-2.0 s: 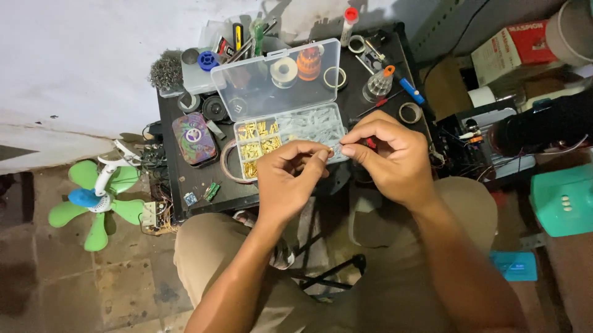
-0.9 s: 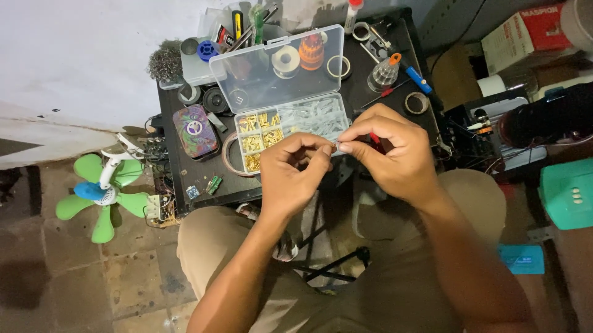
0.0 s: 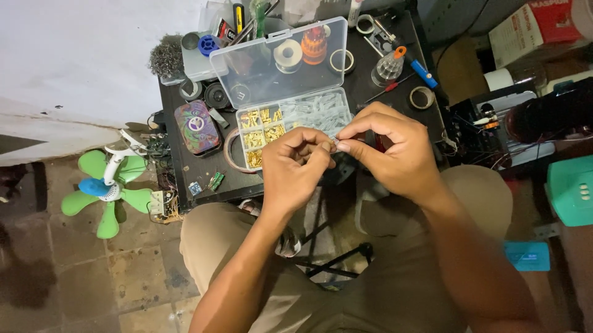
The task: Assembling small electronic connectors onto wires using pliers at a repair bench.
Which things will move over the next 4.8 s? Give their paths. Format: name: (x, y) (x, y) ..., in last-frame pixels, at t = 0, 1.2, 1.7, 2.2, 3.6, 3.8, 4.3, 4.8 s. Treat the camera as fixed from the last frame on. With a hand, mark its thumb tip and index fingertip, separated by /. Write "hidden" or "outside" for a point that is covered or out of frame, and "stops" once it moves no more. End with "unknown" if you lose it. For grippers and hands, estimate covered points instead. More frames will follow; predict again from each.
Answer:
small gold crimp connector: (335, 145) (331, 141) (337, 135) (350, 135) (365, 128) (369, 134) (378, 142) hidden
black wire with red alligator clip: hidden hidden hidden (442, 331) (381, 156) (371, 158) (346, 180) (360, 151)
left hand: (324, 142)/(333, 141) (320, 139)/(326, 138) (327, 133)/(331, 130) (340, 135)/(344, 131) (351, 129)/(359, 125) (361, 133)/(370, 135) (368, 139)/(375, 143) (377, 139)/(380, 143)
right hand: (337, 137)/(338, 135) (376, 115)/(376, 108) unknown

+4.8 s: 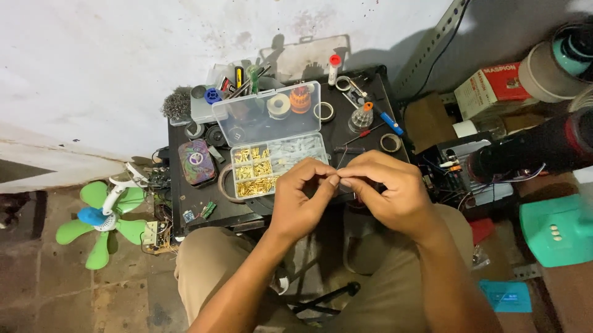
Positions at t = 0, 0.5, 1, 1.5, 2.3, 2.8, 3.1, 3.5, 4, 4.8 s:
black wire with red alligator clip: (322, 182) (312, 191) (324, 180) (328, 179) (328, 175) (332, 175) (332, 178) (322, 197) (320, 192) (316, 192)
left hand: (336, 174)/(339, 177) (327, 176)/(327, 176) (329, 173)/(331, 169) (329, 172)/(333, 169) (328, 171)/(330, 166) (334, 174)/(336, 168) (339, 176)/(336, 163) (342, 173)/(343, 168) (334, 170)/(336, 167) (334, 173)/(335, 171)
right hand: (346, 175)/(336, 174) (370, 164)/(373, 159) (367, 155)/(362, 147) (357, 157)/(356, 147) (359, 155)/(358, 144) (360, 154)/(354, 151) (357, 154)/(351, 157) (347, 163)/(341, 165) (354, 159)/(357, 157) (347, 159)/(346, 160)

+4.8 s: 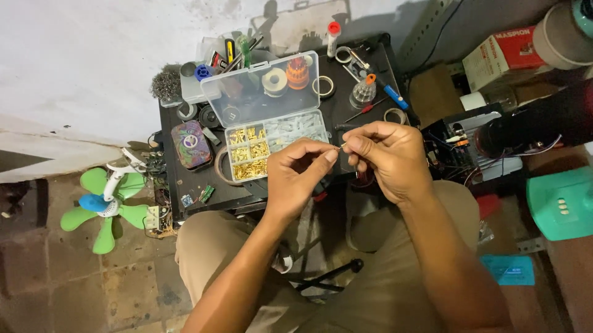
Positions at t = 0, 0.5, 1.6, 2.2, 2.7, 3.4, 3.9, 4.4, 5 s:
right hand: (349, 136)/(348, 137) (345, 141)/(344, 142) (338, 144)/(339, 149) (337, 142)/(339, 151) (337, 141)/(339, 151) (340, 142)/(338, 140) stops

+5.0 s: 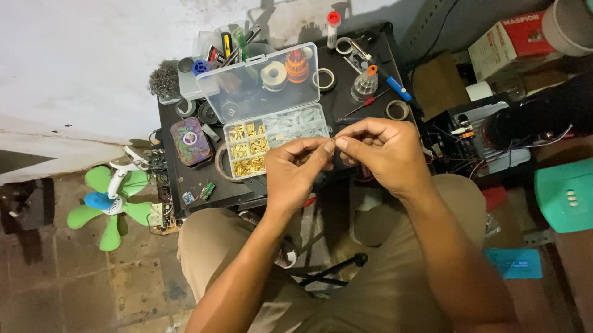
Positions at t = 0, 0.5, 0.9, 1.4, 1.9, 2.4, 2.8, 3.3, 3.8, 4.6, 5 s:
small gold crimp connector: (334, 141) (334, 139) (331, 136) (330, 137) (322, 132) (323, 133) (326, 135) stops
black-handled needle-nose pliers: hidden hidden (389, 143) (390, 142) (370, 140) (356, 145) stops
left hand: (330, 144)/(329, 141) (326, 143)/(326, 140) (322, 142)/(323, 138) (321, 141)/(324, 137) (312, 138)/(316, 134) (313, 137)/(317, 135) (316, 139)/(320, 137) stops
right hand: (339, 141)/(337, 136) (356, 125)/(355, 123) (386, 174)/(399, 145) (380, 171)/(399, 142) (374, 176)/(361, 132) (349, 149)/(350, 137) stops

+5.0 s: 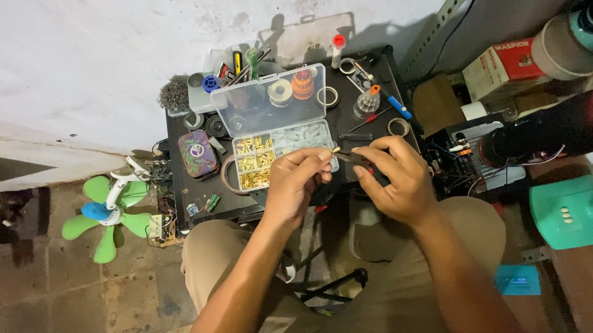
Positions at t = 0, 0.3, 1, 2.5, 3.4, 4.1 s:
small gold crimp connector: (335, 149) (336, 149) (336, 151) (326, 144) (313, 120) (309, 87)
black wire with red alligator clip: (318, 185) (317, 185) (317, 185) (312, 187) (301, 175) (290, 147)
black-handled needle-nose pliers: (361, 161) (362, 162) (363, 162) (353, 159) (338, 142) (338, 114)
left hand: (327, 155)/(330, 153) (327, 155)/(330, 152) (326, 156)/(329, 154) (320, 148)/(320, 144) (304, 129)/(305, 125) (302, 97)/(302, 93)
right hand: (357, 161)/(354, 150) (358, 161)/(355, 152) (355, 161)/(354, 151) (341, 157)/(339, 147) (329, 140)/(335, 141) (328, 113)/(332, 117)

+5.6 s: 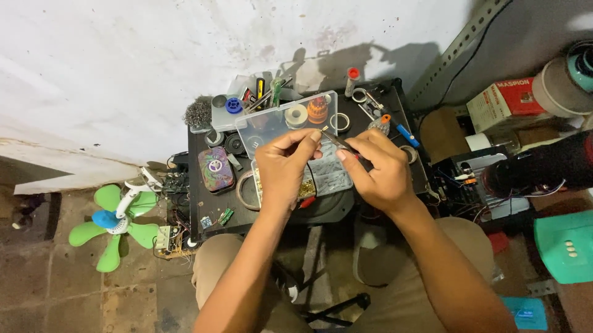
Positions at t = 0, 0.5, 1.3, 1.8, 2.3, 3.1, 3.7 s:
black wire with red alligator clip: (312, 174) (311, 174) (310, 160) (311, 161) (312, 179) stops
left hand: (317, 133)/(316, 130) (318, 135)/(318, 132) (324, 136)/(326, 133) (325, 136)/(326, 132) (324, 137)/(325, 135) (323, 138)/(325, 133) (330, 138)/(327, 133)
right hand: (341, 148)/(341, 145) (342, 149)/(340, 149) (345, 150)/(340, 151) (347, 151)/(343, 155) (343, 152)/(343, 154) (344, 151)/(347, 158) (343, 151)/(346, 158)

